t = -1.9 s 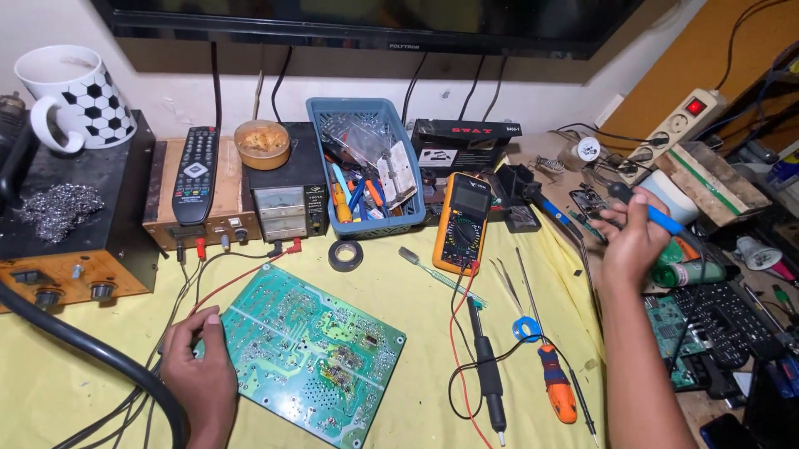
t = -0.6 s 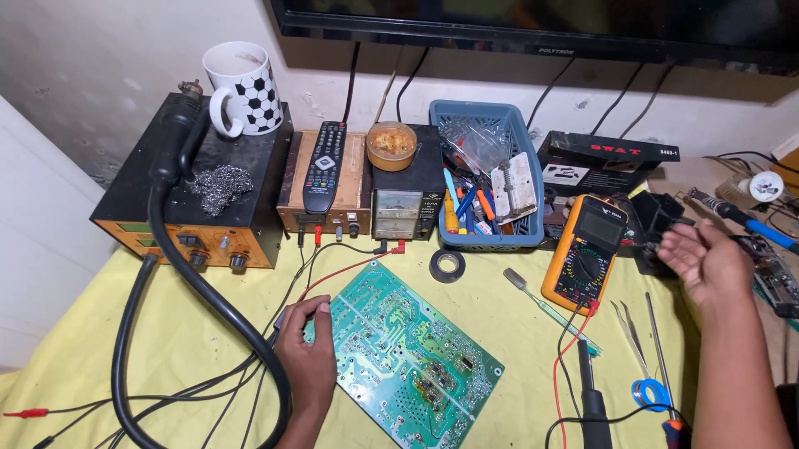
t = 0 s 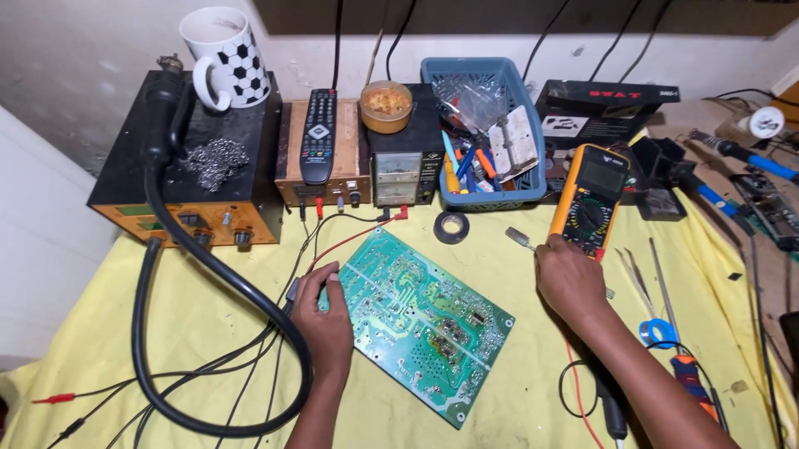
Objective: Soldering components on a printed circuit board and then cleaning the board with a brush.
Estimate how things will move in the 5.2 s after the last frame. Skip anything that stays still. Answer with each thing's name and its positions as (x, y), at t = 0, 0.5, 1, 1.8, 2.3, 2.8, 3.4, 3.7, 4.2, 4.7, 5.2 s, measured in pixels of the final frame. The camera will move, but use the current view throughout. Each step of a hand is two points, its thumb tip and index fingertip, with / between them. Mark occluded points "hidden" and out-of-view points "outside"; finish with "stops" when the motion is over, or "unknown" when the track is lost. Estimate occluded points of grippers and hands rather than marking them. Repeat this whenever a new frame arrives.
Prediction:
translucent green toothbrush: (547, 256) (525, 212) (472, 376) (467, 370) (479, 362) (457, 382) (472, 360) (482, 352) (467, 366) (501, 349) (513, 344)
right hand: (544, 259)/(549, 265) (525, 227)/(526, 222) (483, 400)/(465, 361) (483, 398)/(458, 355) (496, 388)/(471, 348) (480, 413)/(451, 370) (488, 384)/(466, 339) (503, 378)/(477, 335) (492, 397)/(459, 354) (517, 374)/(494, 335) (525, 366)/(506, 330)

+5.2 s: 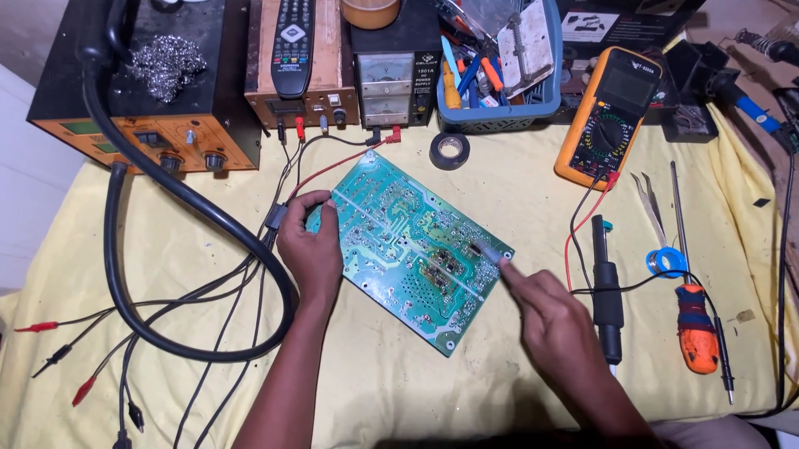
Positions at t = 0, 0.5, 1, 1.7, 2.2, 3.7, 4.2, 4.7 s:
green and beige circuit board: (411, 251) (411, 251) (411, 251) (413, 263) (416, 264) (417, 262) (415, 265) (451, 243)
translucent green toothbrush: (511, 272) (499, 268) (506, 274) (527, 291) (510, 296) (526, 254) (511, 278) (555, 282)
left hand: (326, 205)/(329, 197) (327, 204)/(331, 198) (327, 205)/(329, 197) (335, 202)/(335, 194) (338, 202)/(338, 193) (328, 202)/(329, 191) (327, 236)/(304, 218) (362, 219)/(325, 187)
right hand: (522, 294)/(504, 258) (512, 289)/(492, 254) (520, 298)/(497, 264) (546, 308)/(520, 281) (520, 315)/(499, 284) (531, 271)/(527, 237) (510, 286)/(511, 273) (541, 293)/(551, 282)

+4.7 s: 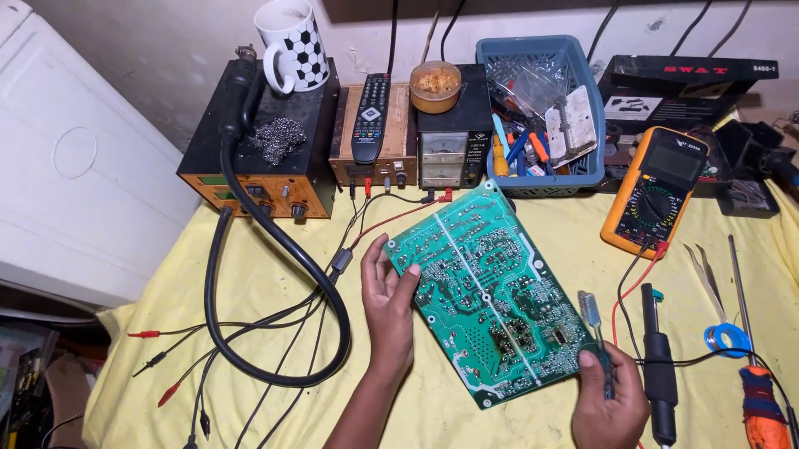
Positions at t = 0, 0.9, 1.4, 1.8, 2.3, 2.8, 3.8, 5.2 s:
green and beige circuit board: (494, 297) (503, 309) (484, 329) (474, 343) (471, 344) (464, 341) (461, 342) (457, 335)
translucent green toothbrush: (601, 347) (632, 354) (660, 419) (597, 447) (605, 429) (586, 437) (576, 431) (532, 408)
left hand: (415, 267)/(386, 237) (413, 282)/(392, 261) (360, 248)/(387, 254) (403, 253)/(410, 253) (397, 249)/(405, 262) (370, 231)/(383, 267) (345, 230)/(386, 256) (349, 229)/(383, 269)
right hand: (586, 356)/(597, 347) (615, 361)/(625, 350) (614, 419)/(618, 412) (569, 443)/(582, 448) (583, 426)/(603, 426) (586, 424)/(573, 416) (580, 426)/(573, 415) (562, 410)/(533, 372)

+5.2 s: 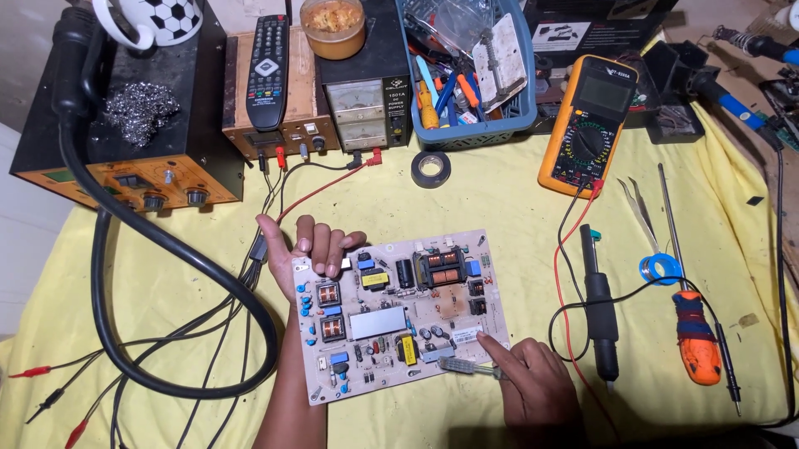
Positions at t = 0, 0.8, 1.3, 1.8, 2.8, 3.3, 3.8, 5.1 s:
translucent green toothbrush: (487, 370) (487, 376) (483, 379) (515, 391) (582, 349) (580, 346) (577, 344) (543, 347)
right hand: (515, 366)/(484, 336) (509, 372)/(482, 343) (497, 369)/(474, 340) (509, 361)/(497, 348) (546, 338)/(525, 300) (549, 331)/(523, 301) (548, 328)/(521, 299) (506, 344)/(487, 335)

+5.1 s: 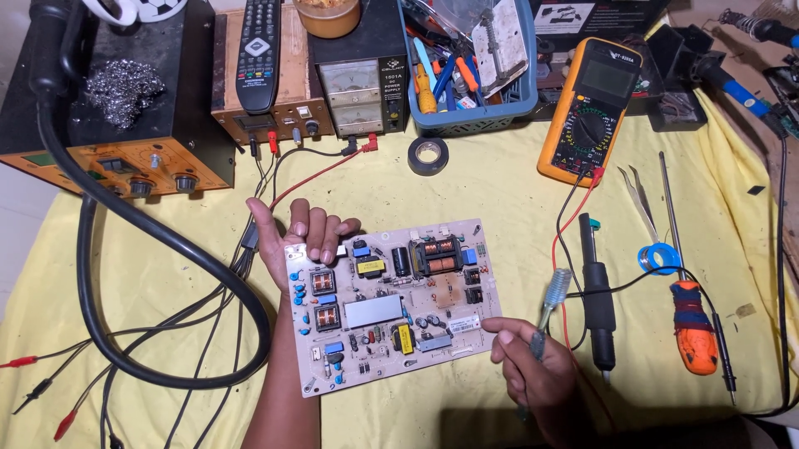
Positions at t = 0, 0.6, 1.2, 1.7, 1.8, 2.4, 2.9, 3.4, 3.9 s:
translucent green toothbrush: (541, 337) (523, 331) (510, 315) (505, 320) (505, 320) (520, 311) (518, 306) (522, 307) (523, 310)
right hand: (503, 334)/(484, 325) (490, 328)/(476, 330) (478, 325)/(476, 333) (473, 331)/(474, 339) (474, 331)/(473, 339) (479, 321)/(494, 325) (480, 317)/(497, 328) (497, 315)/(497, 324) (498, 316)/(495, 323)

